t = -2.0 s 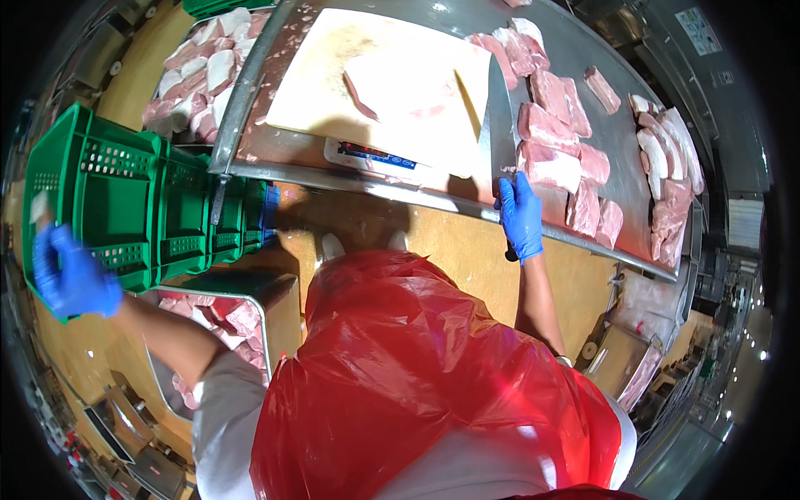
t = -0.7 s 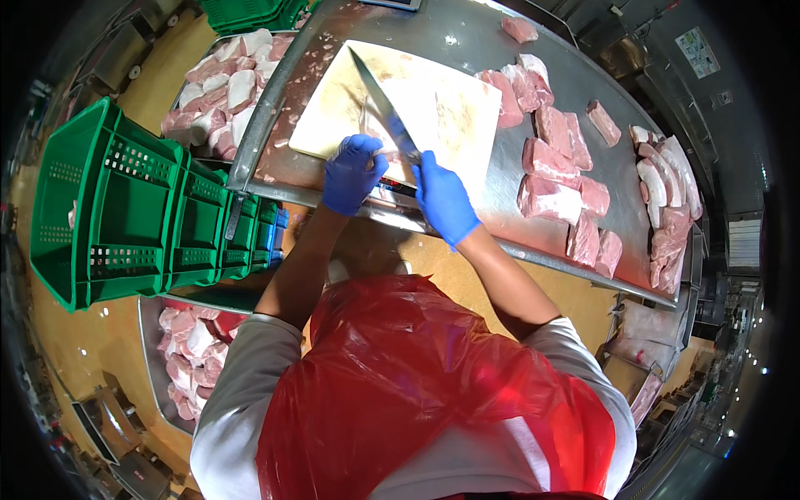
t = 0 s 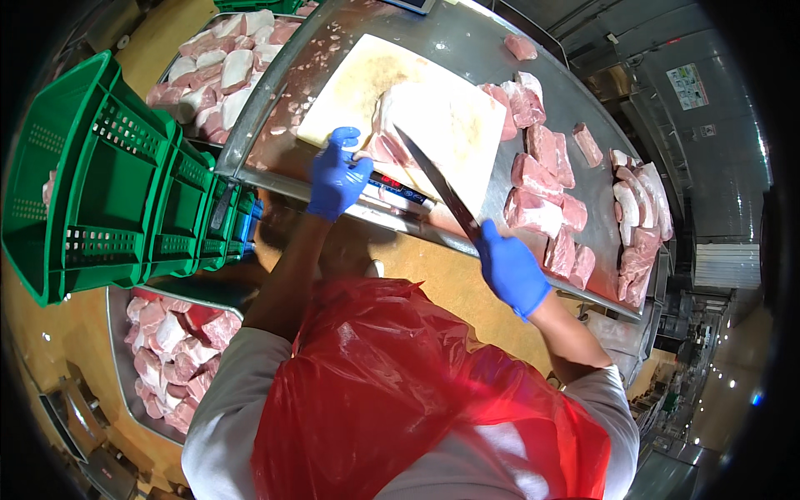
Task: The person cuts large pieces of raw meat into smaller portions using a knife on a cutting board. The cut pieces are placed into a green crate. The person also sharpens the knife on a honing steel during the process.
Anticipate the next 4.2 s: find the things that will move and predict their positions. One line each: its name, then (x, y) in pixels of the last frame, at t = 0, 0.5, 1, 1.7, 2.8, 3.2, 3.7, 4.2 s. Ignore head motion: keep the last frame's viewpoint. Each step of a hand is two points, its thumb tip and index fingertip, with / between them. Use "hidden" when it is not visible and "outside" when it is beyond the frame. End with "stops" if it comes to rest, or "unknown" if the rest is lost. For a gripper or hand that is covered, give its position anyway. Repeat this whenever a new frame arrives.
large kitchen knife with black handle: (448, 196) (430, 196) (558, 208) (512, 182) (428, 144) (370, 119) (456, 203) (483, 200)
pink pork trimming: (376, 145) (362, 152) hidden hidden hidden hidden hidden hidden
thick pink pork trimming: hidden hidden hidden hidden hidden (361, 135) (282, 128) hidden
left hand: (368, 151)/(361, 142) (352, 150)/(344, 155) unknown
right hand: (486, 244)/(485, 233) (461, 235)/(462, 225) (520, 234)/(519, 225) (502, 216)/(504, 212) (452, 201)/(456, 190) (383, 154)/(388, 144) (475, 249)/(481, 237) (480, 227)/(489, 225)

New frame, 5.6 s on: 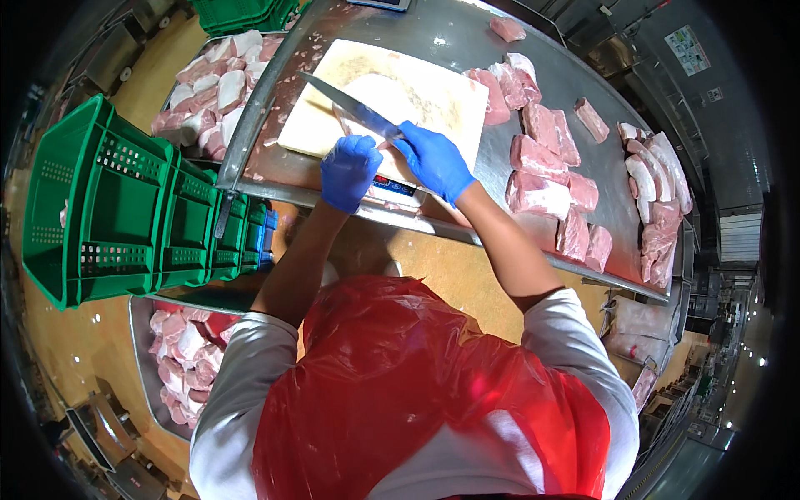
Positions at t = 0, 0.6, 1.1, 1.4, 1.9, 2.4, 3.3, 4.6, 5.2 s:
large kitchen knife with black handle: (372, 120) (449, 143) (417, 158) (462, 156) (370, 169) (464, 124) (459, 116) (412, 161) (395, 190)
large pork piece with white fat cap: (375, 106) (368, 113) (368, 113) (368, 113) (368, 113) (368, 113) (389, 127) (386, 129) (393, 126)
thin pork trimming: hidden (340, 158) (377, 148) (430, 133) (274, 133) (53, 228) hidden hidden hidden
small pink pork trimming: hidden hidden hidden hidden hidden hidden hidden (359, 129) (326, 134)
left hand: (372, 151)/(374, 144) (318, 165)/(318, 160) (314, 154)/(317, 164) (362, 162)/(351, 153) (277, 132)/(268, 122) (40, 208)/(33, 213) (352, 130)/(351, 118) (362, 133)/(348, 121) (316, 137)/(312, 138)
right hand: (397, 143)/(400, 134) (484, 167)/(482, 156) (445, 173)/(442, 161) (487, 189)/(489, 181) (412, 194)/(413, 176) (465, 151)/(462, 152) (451, 117)/(450, 115) (424, 208)/(425, 192) (419, 232)/(421, 220)

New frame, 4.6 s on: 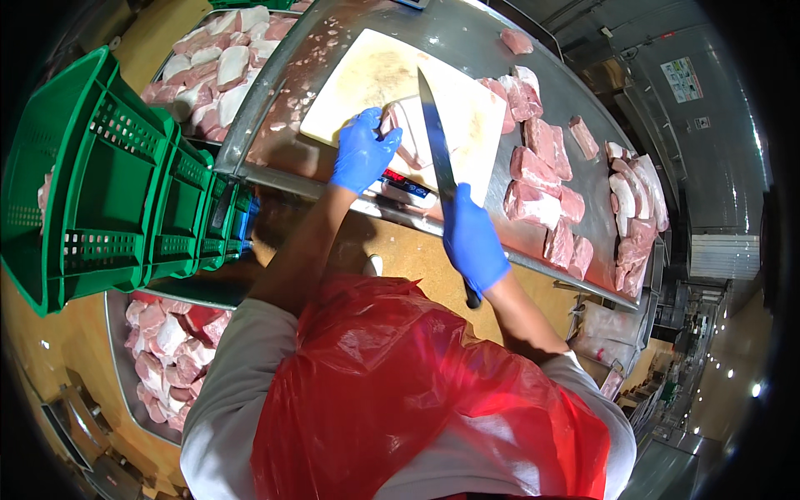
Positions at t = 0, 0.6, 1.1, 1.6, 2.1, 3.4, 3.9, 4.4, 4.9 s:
large kitchen knife with black handle: (442, 166) (416, 191) (502, 190) (505, 153) (493, 182) (433, 204) (381, 128) (481, 200) (518, 161)
small pink pork trimming: (386, 125) (351, 125) hidden hidden hidden hidden hidden hidden hidden
fatty pork trimming strip: hidden hidden hidden hidden hidden hidden (371, 145) (80, 133) hidden
left hand: (390, 130)/(376, 115) (340, 127)/(335, 128) unknown
right hand: (451, 213)/(453, 198) (438, 235)/(440, 223) (495, 221)/(501, 220) (498, 188)/(504, 185) (487, 212)/(491, 212) (456, 248)/(457, 240) (396, 171)/(403, 160) (484, 238)/(492, 231) (507, 194)/(513, 190)

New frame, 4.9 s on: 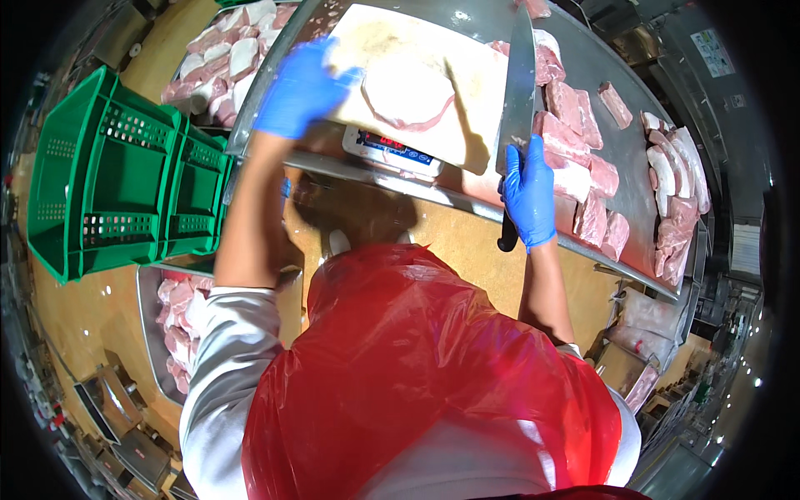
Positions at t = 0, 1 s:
large kitchen knife with black handle: (516, 115) (420, 115)
left hand: (336, 71)/(320, 39) (373, 146)/(369, 119)
right hand: (506, 153)/(514, 149) (435, 161)/(444, 153)

